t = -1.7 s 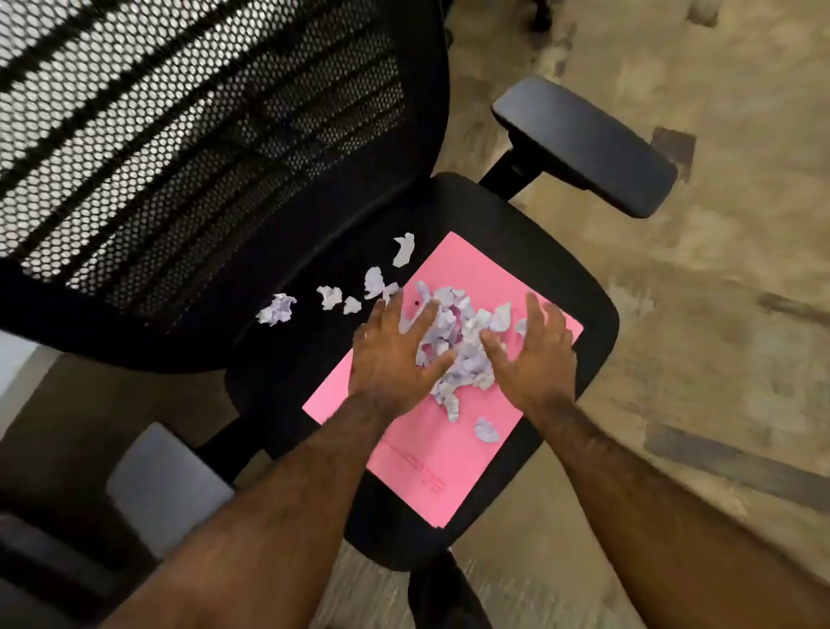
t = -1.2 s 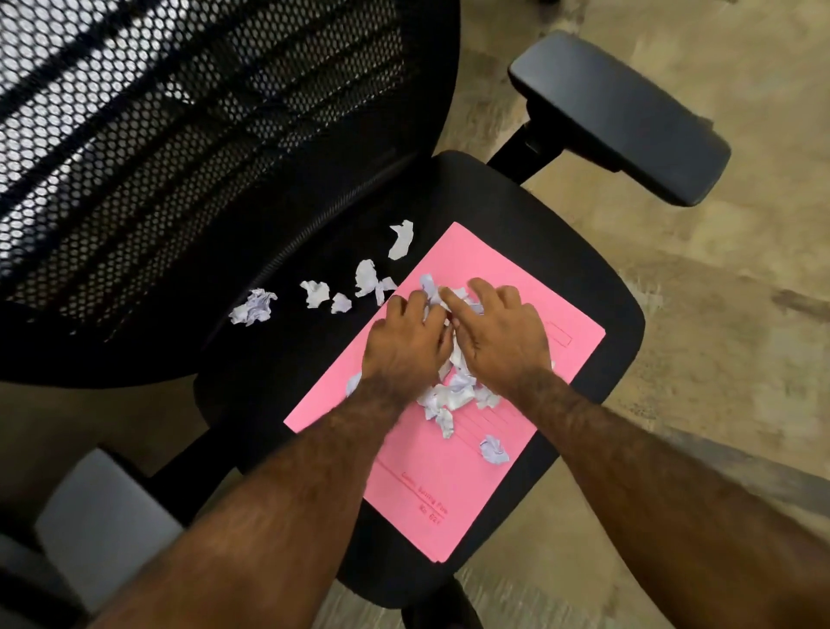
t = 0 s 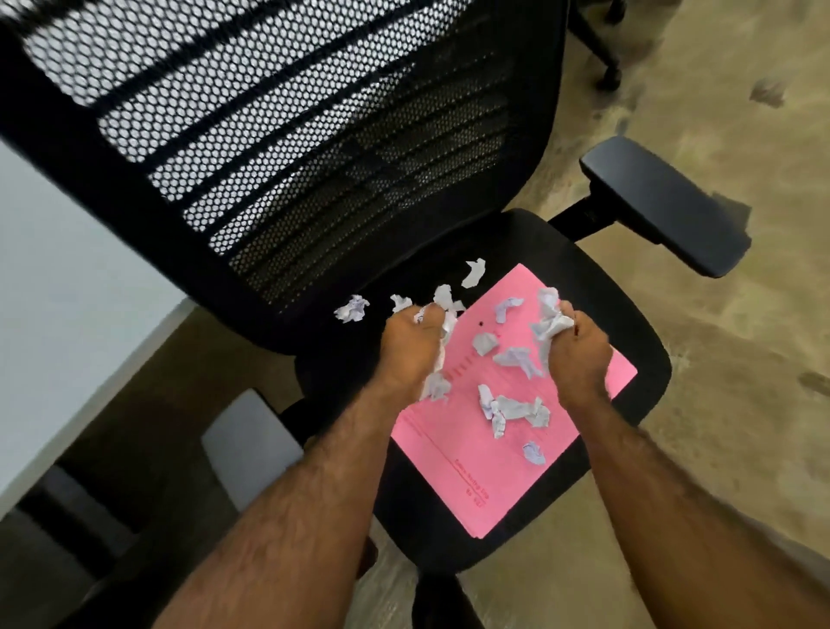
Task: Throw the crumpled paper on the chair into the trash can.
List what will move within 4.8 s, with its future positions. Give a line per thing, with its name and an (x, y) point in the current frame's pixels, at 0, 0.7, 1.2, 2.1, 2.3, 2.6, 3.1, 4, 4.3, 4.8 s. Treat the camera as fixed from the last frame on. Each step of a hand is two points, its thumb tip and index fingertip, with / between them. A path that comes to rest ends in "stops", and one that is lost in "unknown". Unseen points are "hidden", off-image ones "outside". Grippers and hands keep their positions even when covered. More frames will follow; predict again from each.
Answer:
crumpled white paper scraps: (442, 318) (262, 427) outside outside stops
crumpled white paper scraps: (551, 322) (424, 342) (158, 537) (134, 611) (148, 619) stops
left hand: (437, 311)/(435, 333) (180, 433)/(192, 462) outside outside outside outside outside (351, 533)/(319, 447) (458, 439)/(424, 376) (508, 417)/(481, 337)
right hand: (560, 311)/(553, 314) (386, 359)/(377, 337) outside outside outside outside outside (422, 523)/(467, 449) (495, 482)/(535, 422) (497, 424)/(549, 365)

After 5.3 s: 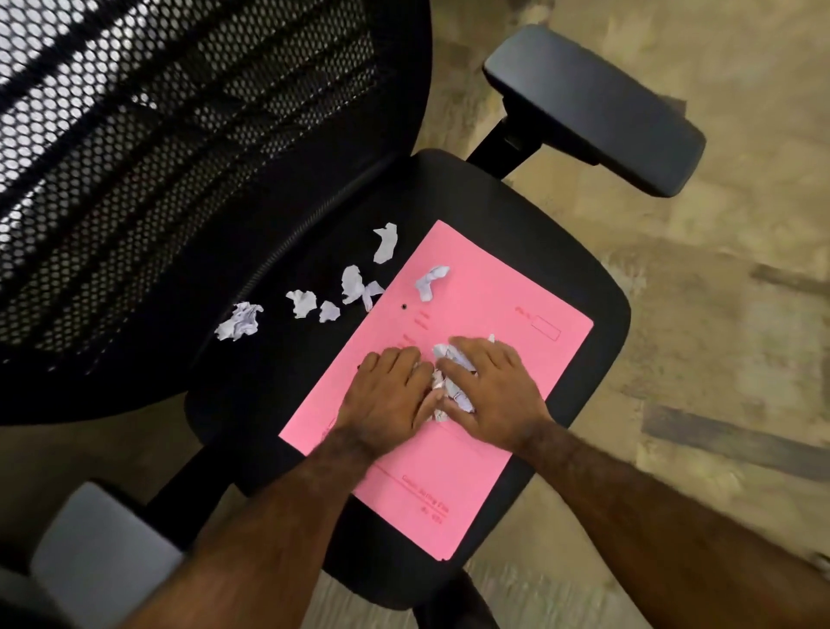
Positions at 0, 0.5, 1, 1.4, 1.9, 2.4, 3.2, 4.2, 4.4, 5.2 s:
crumpled white paper scraps: (437, 383) (347, 399) (191, 428) outside outside hidden hidden hidden hidden hidden
crumpled white paper scraps: (458, 376) (459, 367) (295, 444) outside outside hidden hidden hidden hidden hidden
crumpled white paper scraps: (272, 314) (272, 314) (272, 314) (272, 314) (272, 314) (272, 314) (272, 314) (272, 314) (272, 314) (312, 297)
left hand: (437, 385)/(422, 371) (411, 361)/(399, 382) (136, 408)/(163, 458) outside outside outside outside (195, 598)/(167, 506) (254, 415)/(208, 367) (336, 279)/(288, 272)
right hand: (436, 397)/(441, 360) (446, 361)/(455, 342) (266, 447)/(280, 455) outside outside outside outside (308, 566)/(362, 446) (396, 452)/(453, 365) (344, 315)/(361, 233)

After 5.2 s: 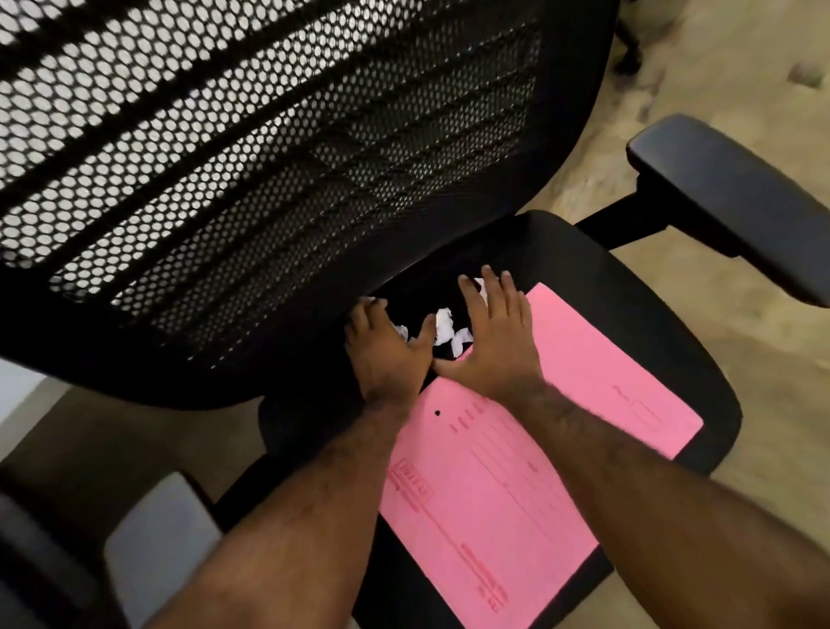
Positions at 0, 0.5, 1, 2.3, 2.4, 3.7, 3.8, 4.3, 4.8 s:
crumpled white paper scraps: (399, 331) hidden hidden outside outside outside stops
crumpled white paper scraps: (454, 327) (450, 330) (483, 267) outside outside outside stops
left hand: (431, 319)/(384, 303) (426, 323)/(419, 305) (398, 345)/(382, 360) outside outside outside outside outside outside
right hand: (432, 356)/(465, 279) (443, 326)/(447, 311) (465, 259)/(481, 267) outside outside outside outside outside unknown

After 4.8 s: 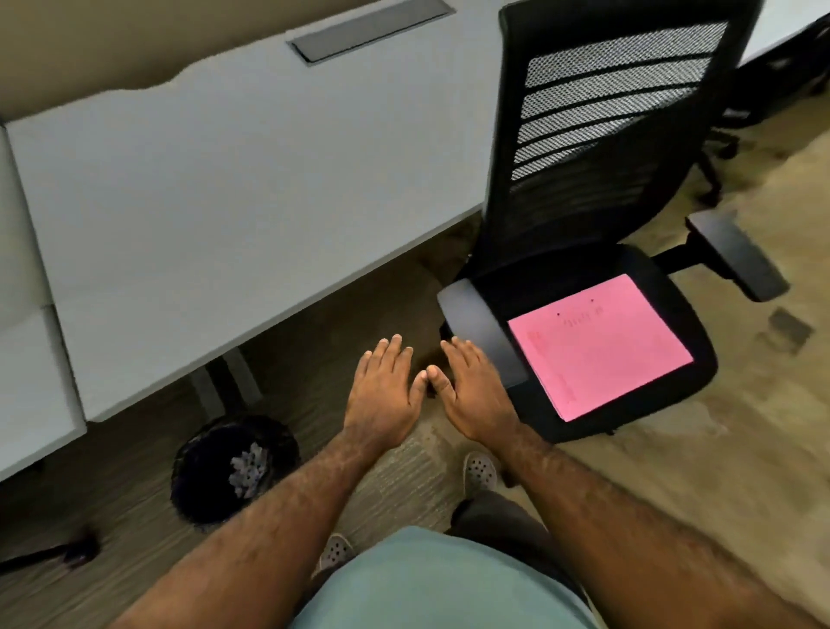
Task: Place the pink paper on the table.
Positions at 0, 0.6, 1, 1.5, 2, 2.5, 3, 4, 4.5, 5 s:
pink paper folder: (599, 344) (599, 344) (601, 343) (605, 348) (633, 321) (578, 327) (416, 331) (276, 106) (262, 72) (260, 84)
left hand: (424, 371)/(408, 346) (566, 326)/(557, 308) (547, 325)/(538, 312) (545, 319)/(540, 313) (554, 315)/(561, 296) (495, 363)/(518, 340) (335, 413)/(300, 380) (221, 149)/(217, 148) (221, 101)/(212, 101) (236, 112)/(235, 109)
right hand: (432, 365)/(443, 340) (589, 363)/(614, 357) (600, 376)/(625, 385) (623, 396)/(627, 391) (671, 362)/(680, 350) (631, 360)/(647, 331) (492, 346)/(483, 314) (320, 58)/(314, 78) (293, 38)/(295, 51) (286, 58)/(301, 60)

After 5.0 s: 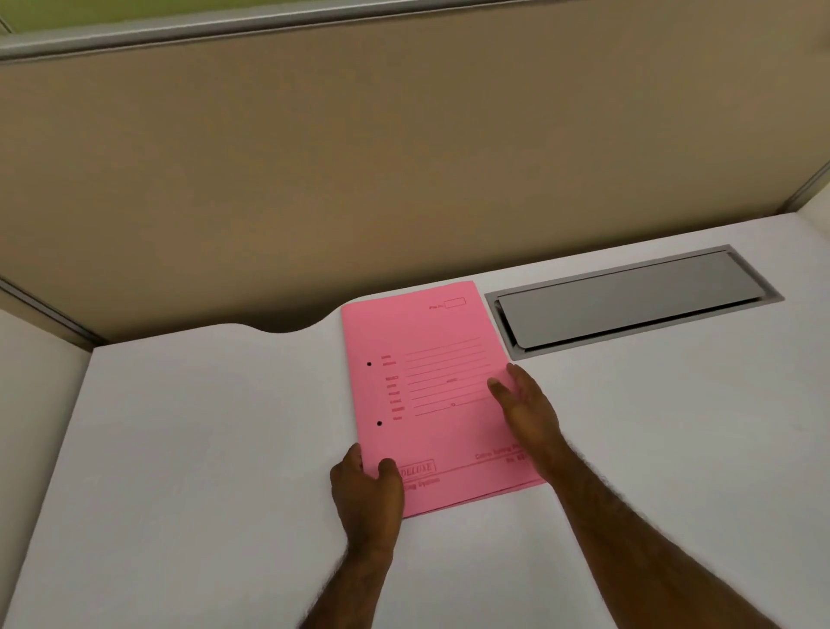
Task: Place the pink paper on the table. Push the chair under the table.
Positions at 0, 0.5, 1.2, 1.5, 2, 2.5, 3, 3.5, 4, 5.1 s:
left hand: (382, 461)/(383, 448) (374, 540)/(338, 501) outside unknown
right hand: (492, 378)/(510, 362) (502, 477)/(523, 449) outside unknown

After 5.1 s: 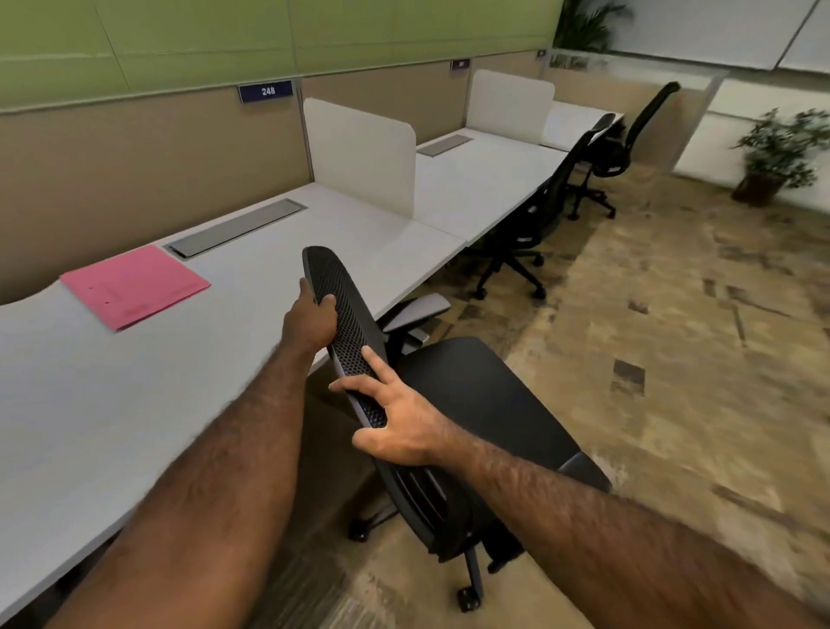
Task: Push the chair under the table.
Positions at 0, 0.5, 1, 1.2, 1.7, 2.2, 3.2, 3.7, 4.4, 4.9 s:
black mesh office chair: (441, 428) (520, 467) (649, 544) (706, 598) outside outside (611, 584) (501, 492) (366, 425) (309, 401)
left hand: (328, 294)/(304, 279) (346, 348)/(301, 334) (442, 475)/(390, 447) (506, 552)/(463, 518) outside outside (513, 587)/(391, 563) (375, 483)/(278, 462) (228, 396)/(140, 376) (174, 363)/(88, 346)
right hand: (355, 440)/(330, 387) (470, 524)/(420, 471) outside/(618, 529) outside/(683, 562) outside outside (614, 407)/(559, 350) (508, 349)/(468, 305) (377, 304)/(353, 275) (325, 283)/(307, 259)

